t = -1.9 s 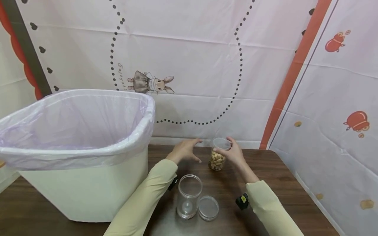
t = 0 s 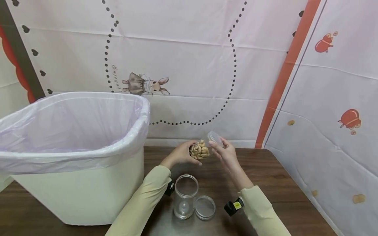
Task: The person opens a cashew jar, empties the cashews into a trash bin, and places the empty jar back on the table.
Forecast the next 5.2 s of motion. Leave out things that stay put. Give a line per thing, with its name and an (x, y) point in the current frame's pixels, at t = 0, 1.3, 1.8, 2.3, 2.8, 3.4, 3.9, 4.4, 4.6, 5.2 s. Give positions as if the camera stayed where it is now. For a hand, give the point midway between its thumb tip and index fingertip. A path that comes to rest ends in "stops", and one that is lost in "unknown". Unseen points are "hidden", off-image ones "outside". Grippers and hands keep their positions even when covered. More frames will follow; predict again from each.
clear plastic jar lid: (216, 140) (214, 144) (215, 145) (215, 147) (214, 146) (214, 146) stops
right hand: (212, 140) (213, 143) (212, 142) (216, 144) (214, 146) (214, 145) (213, 146) (213, 147) stops

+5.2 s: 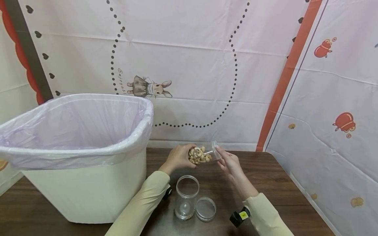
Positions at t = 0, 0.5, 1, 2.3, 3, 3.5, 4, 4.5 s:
clear plastic jar lid: (216, 150) (215, 150) (215, 150) (215, 150) (218, 149) (224, 149) (232, 155) (235, 159)
right hand: (216, 150) (214, 149) (214, 149) (213, 150) (217, 148) (224, 149) (233, 155) (234, 160)

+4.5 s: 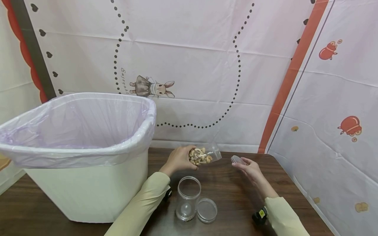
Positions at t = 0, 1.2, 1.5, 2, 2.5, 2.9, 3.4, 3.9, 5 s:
clear plastic cashew jar: (205, 154) (204, 154) (204, 154) (204, 153) (201, 148) (198, 141) (199, 140) (199, 138) (201, 143)
clear plastic jar lid: (237, 161) (239, 170) (238, 171) (239, 172) stops
cashews: (200, 157) (199, 156) (199, 156) (198, 155) (197, 151) (193, 145) (194, 143) (195, 142) (196, 150)
left hand: (195, 159) (195, 159) (194, 159) (194, 158) (193, 154) (190, 149) (192, 145) (192, 144) (196, 153)
right hand: (236, 162) (236, 171) (236, 172) (236, 172) (238, 169) (238, 161) (230, 154) (223, 148) (206, 141)

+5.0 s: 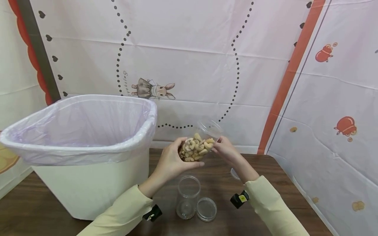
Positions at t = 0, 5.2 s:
right hand: (205, 141) (143, 113)

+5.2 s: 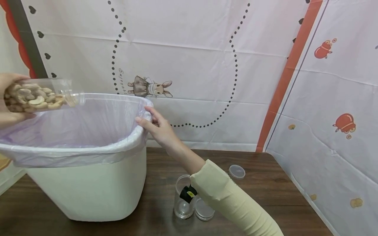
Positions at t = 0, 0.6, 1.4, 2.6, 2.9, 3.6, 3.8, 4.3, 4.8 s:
clear plastic cashew jar: hidden (51, 95) (55, 99) (52, 102) (52, 104) stops
cashews: hidden (43, 98) (48, 100) (49, 105) (50, 107) (55, 110) (54, 110) (66, 116) (65, 117)

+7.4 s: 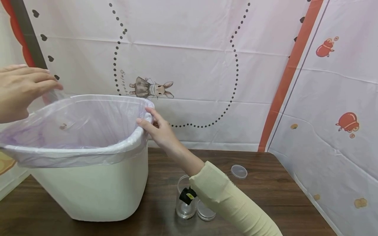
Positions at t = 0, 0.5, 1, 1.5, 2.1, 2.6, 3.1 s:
clear plastic cashew jar: (61, 111) (61, 110) (56, 106) (53, 94) (55, 86) (68, 81) (93, 82)
left hand: (36, 93) (37, 92) (35, 96) (36, 96) (47, 94) (64, 101) (93, 108)
right hand: (139, 113) (139, 113) (144, 112) (162, 111) (185, 113) (198, 117) (207, 119)

